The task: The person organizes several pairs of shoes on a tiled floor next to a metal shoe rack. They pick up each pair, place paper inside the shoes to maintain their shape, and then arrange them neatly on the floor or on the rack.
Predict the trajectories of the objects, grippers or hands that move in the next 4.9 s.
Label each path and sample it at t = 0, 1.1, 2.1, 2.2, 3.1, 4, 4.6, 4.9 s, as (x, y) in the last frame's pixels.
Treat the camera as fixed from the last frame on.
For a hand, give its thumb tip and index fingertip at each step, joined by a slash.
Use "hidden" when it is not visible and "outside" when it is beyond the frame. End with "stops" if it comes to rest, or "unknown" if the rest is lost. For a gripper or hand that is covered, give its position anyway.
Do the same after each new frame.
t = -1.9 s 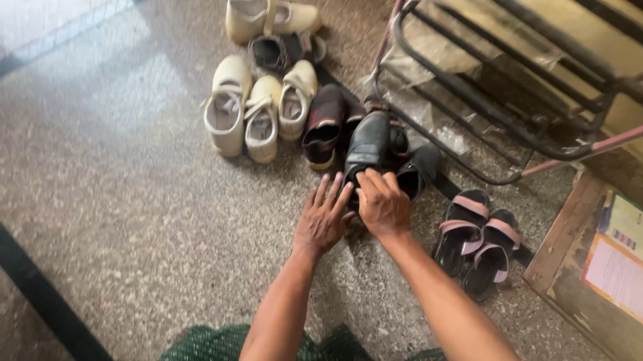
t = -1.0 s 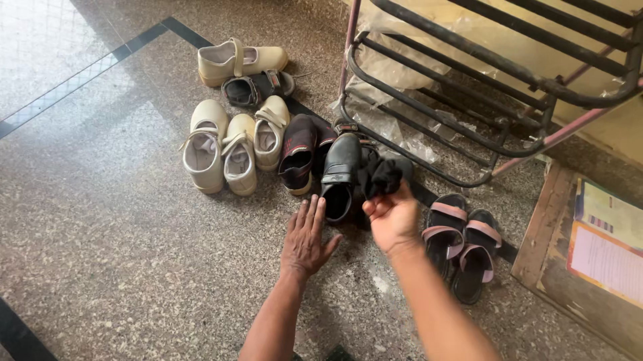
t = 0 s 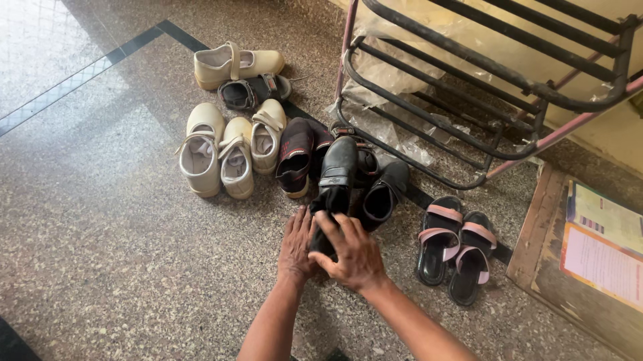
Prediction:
black sock: (327, 221) (333, 201) (333, 198) (333, 197) (332, 199) (328, 209) (334, 200) (329, 202)
right hand: (318, 247)/(326, 215) (332, 222)/(327, 212) (332, 231)/(327, 201) (341, 244)/(333, 203) (340, 238)/(341, 203) (338, 227)/(338, 183) (332, 230)/(338, 199) (334, 222)/(340, 204)

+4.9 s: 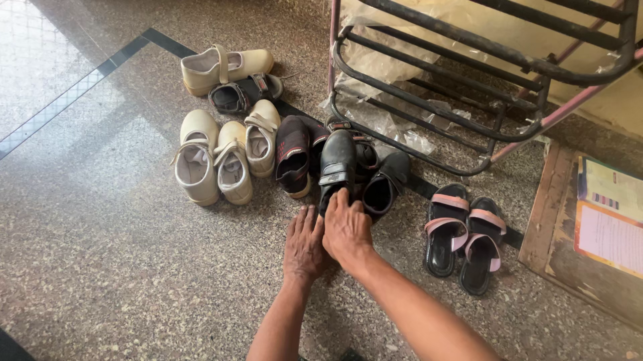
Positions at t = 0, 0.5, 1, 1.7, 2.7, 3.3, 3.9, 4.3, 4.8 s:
left hand: (329, 244)/(321, 209) (325, 240)/(317, 205) (327, 251)/(320, 205) (328, 236)/(324, 211) (335, 244)/(325, 203) (332, 238)/(333, 193) (336, 214)/(342, 201) (341, 213)/(342, 199) (344, 214)/(335, 192)
right hand: (337, 217)/(341, 198) (333, 231)/(339, 197) (333, 237)/(341, 197) (334, 235)/(333, 199) (341, 231)/(331, 194) (352, 233)/(341, 211) (358, 242)/(348, 211) (358, 238)/(350, 217) (367, 250)/(351, 211)

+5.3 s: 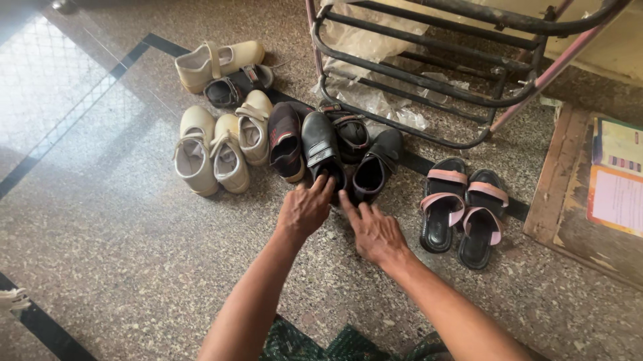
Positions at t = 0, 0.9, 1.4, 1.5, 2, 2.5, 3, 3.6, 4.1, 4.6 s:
left hand: (323, 199)/(329, 175) (320, 197)/(321, 190) (346, 205)/(323, 168) (343, 203)/(323, 168) (336, 211)/(322, 172) (329, 191)/(316, 192) (314, 191)/(325, 177) (310, 189)/(311, 179) (318, 171)/(309, 158) (310, 161)/(309, 154)
right hand: (365, 223)/(349, 193) (348, 197)/(339, 172) (357, 195)/(339, 176) (358, 195)/(341, 178) (367, 206)/(342, 181) (370, 203)/(369, 189) stops

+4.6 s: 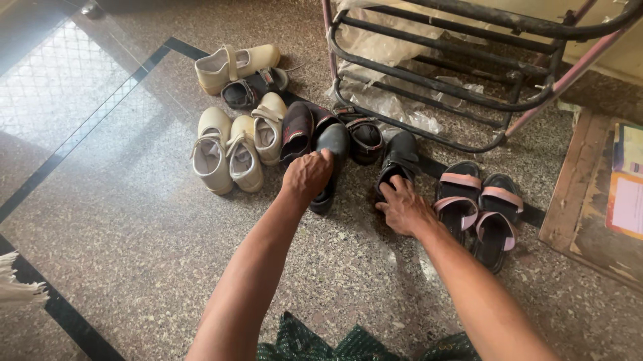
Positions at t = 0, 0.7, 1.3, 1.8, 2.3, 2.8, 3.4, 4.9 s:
left hand: (322, 161)/(320, 154) (308, 185)/(309, 166) (330, 204)/(322, 187) (319, 204)/(321, 198) (321, 208)/(322, 200) (330, 195)/(325, 202) (315, 181)/(315, 185) (345, 220)/(321, 182)
right hand: (378, 205)/(384, 192) (378, 205)/(384, 192) (374, 202)/(384, 190) (335, 186)/(337, 184) (321, 172)/(321, 169) (326, 175)/(327, 169) (325, 174)/(325, 165) (364, 203)/(366, 187)

